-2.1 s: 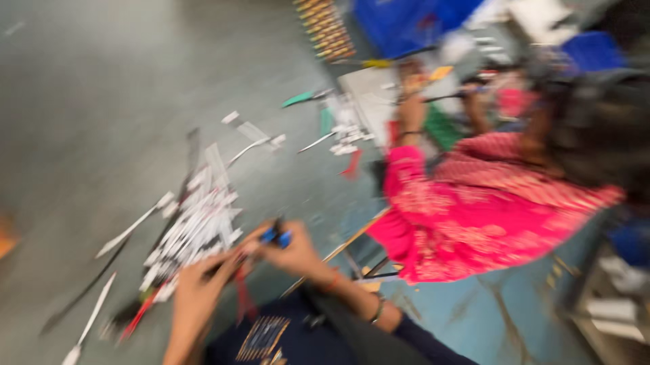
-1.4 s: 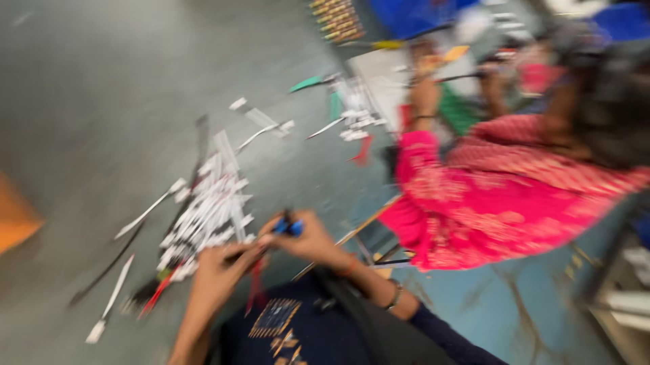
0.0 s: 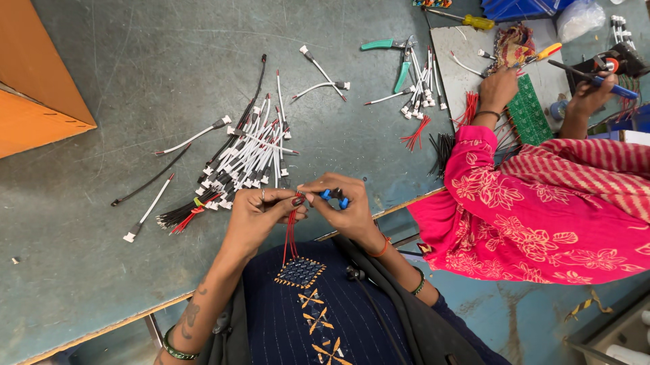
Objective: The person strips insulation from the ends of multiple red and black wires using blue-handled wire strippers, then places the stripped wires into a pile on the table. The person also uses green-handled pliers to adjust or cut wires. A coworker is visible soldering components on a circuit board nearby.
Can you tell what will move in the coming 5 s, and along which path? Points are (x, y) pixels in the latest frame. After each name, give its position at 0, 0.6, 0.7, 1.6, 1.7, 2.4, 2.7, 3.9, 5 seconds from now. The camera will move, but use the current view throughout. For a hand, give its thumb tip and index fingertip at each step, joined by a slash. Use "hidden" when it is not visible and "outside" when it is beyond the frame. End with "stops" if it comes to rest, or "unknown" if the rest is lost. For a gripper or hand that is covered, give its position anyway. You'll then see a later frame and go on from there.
blue-handled wire cutters: (334, 196) (328, 193) (331, 194) (348, 198) (350, 199) (357, 200) (352, 200) (362, 205) (366, 209)
small bunch of red wires: (290, 229) (288, 228) (290, 228) (306, 224) (308, 224) (322, 220) (318, 221) (338, 210) (350, 216)
left hand: (296, 197)/(304, 193) (297, 195)/(304, 190) (302, 195)/(309, 190) (325, 199)/(330, 198) (327, 199)/(332, 198) (340, 200)/(343, 198) (334, 200)/(337, 199) (337, 201)/(338, 196) (351, 202)/(352, 201)
right hand: (309, 195)/(303, 187) (316, 202)/(328, 189) (317, 205)/(327, 190) (333, 205)/(348, 199) (335, 205)/(349, 200) (339, 206)/(355, 202) (337, 205)/(352, 203) (343, 208)/(344, 207) (350, 206)/(350, 207)

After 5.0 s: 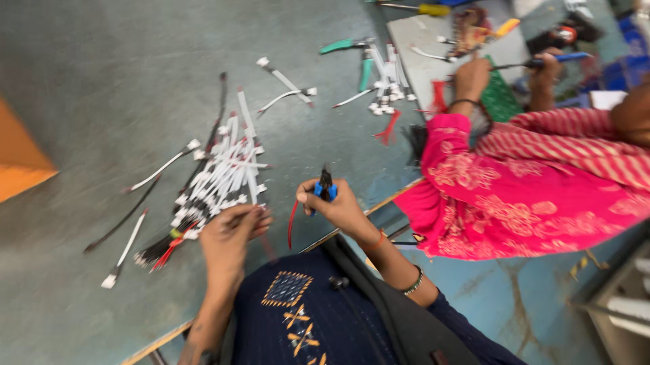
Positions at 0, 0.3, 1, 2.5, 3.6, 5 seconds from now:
blue-handled wire cutters: (325, 187) (414, 59) (306, 95) hidden hidden hidden
green-handled wire strippers: (355, 54) (355, 54) (355, 54) (227, 152) (261, 191) (264, 210)
small bunch of red wires: (292, 220) (364, 132) (381, 117) hidden hidden hidden
single red wire: (266, 243) (110, 294) (145, 289) (117, 99) (168, 197) (160, 222)
left hand: (272, 173)/(278, 167) (83, 210)/(94, 201) (146, 224)/(151, 216) (106, 48)/(112, 51) (153, 208)/(160, 185) (142, 227)/(149, 203)
right hand: (283, 190)/(285, 192) (365, 89)/(374, 95) (280, 123)/(314, 103) (164, 156)/(155, 85) (244, 213)/(229, 130) (233, 230)/(237, 170)

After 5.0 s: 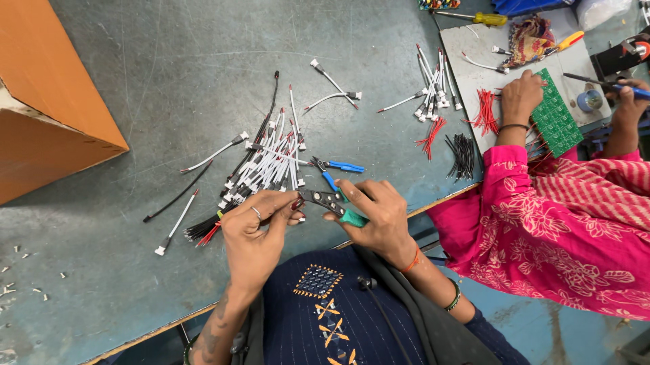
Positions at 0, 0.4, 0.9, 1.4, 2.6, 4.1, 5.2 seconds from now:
green-handled wire strippers: (337, 207) (345, 164) (357, 146) (336, 204) (336, 207) (351, 127) (347, 100)
single red wire: (299, 204) (289, 204) (277, 205) (289, 212) hidden (266, 245) (283, 198)
left hand: (290, 205)/(295, 193) (294, 213)/(306, 200) (269, 209)/(275, 200) (278, 213)/(287, 203) (283, 218)/(292, 205) (273, 211)/(285, 204) (277, 205)/(284, 194)
right hand: (328, 215)/(338, 181) (346, 158)/(340, 168) (348, 150)/(343, 141) (322, 219)/(325, 161) (332, 208)/(336, 175) (338, 122)/(350, 116) (312, 185)/(331, 141)

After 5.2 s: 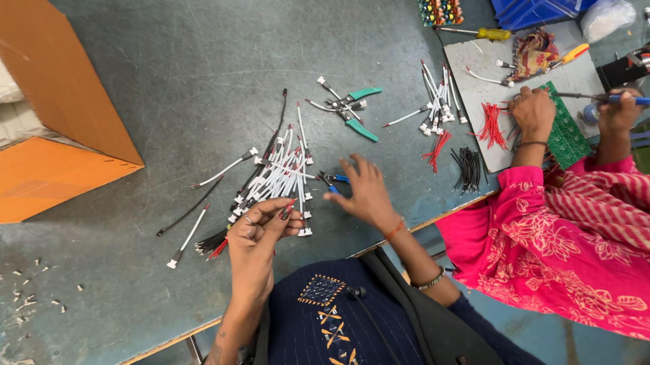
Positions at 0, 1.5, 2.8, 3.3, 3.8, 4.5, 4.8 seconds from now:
blue-handled wire cutters: (332, 180) (347, 186) (345, 199) (348, 194) (329, 202) (356, 196) (356, 196)
single red wire: (289, 207) (216, 205) (84, 234) stops
banded bundle of black wires: (212, 243) (212, 243) (232, 228) (232, 227) (265, 235) (305, 235) (307, 234)
small bunch of red wires: (218, 249) (218, 249) hidden hidden (272, 243) (315, 247) (315, 249)
left hand: (283, 213)/(290, 203) (209, 168)/(202, 149) (249, 220)/(238, 206) (243, 217)/(233, 209) (268, 217)/(266, 207) (310, 229)/(305, 219) (308, 232)/(299, 225)
right hand: (318, 192)/(336, 149) (336, 179)/(345, 168) (334, 195)/(334, 187) (339, 190)/(339, 190) (311, 208)/(318, 193) (317, 216)/(309, 214) (319, 215)/(314, 207)

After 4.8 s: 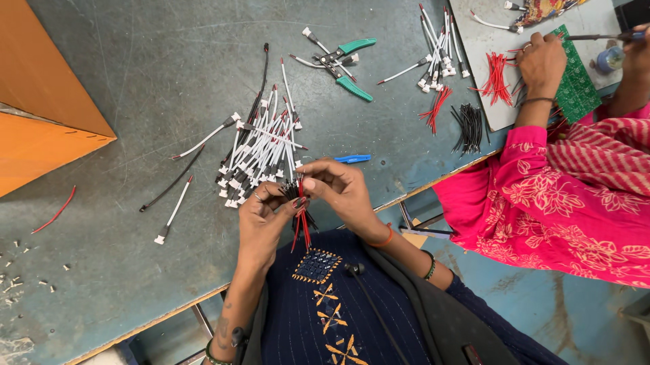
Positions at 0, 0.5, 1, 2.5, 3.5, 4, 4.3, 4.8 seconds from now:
banded bundle of black wires: (296, 203) (296, 203) (293, 199) (308, 199) (323, 200) (287, 217) (231, 205) (305, 181)
small bunch of red wires: (302, 220) (301, 220) (302, 215) (303, 219) (269, 215) (278, 201) (344, 140) (290, 205)
left hand: (298, 200)/(289, 193) (294, 208)/(285, 204) (294, 198)/(282, 191) (300, 201)/(286, 193) (265, 200)/(265, 186) (260, 200)/(264, 188) (219, 182)/(216, 175) (289, 195)/(293, 175)
right hand: (309, 182)/(303, 175) (303, 195)/(299, 189) (305, 189)/(302, 182) (307, 193)/(301, 184) (285, 207)/(279, 198) (297, 191)/(295, 184) (370, 137)/(369, 131) (299, 192)/(296, 185)

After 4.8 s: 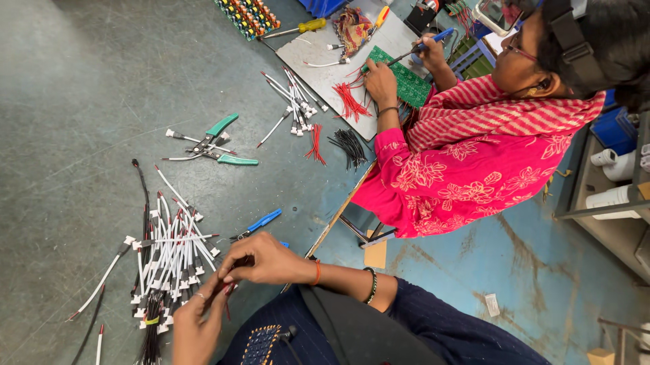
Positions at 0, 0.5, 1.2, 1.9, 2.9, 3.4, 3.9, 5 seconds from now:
left hand: (222, 286)/(218, 265) (228, 284)/(232, 275) (231, 283)/(235, 275) (229, 286)/(234, 277) (227, 279)/(227, 271) (226, 273)/(235, 263) (223, 265)/(232, 259) (239, 260)/(245, 258)
right hand: (229, 279)/(223, 274) (228, 275)/(221, 269) (228, 274)/(219, 265) (228, 279)/(223, 273) (232, 276)/(225, 263) (231, 267)/(226, 256) (238, 263)/(236, 250) (248, 246)/(247, 216)

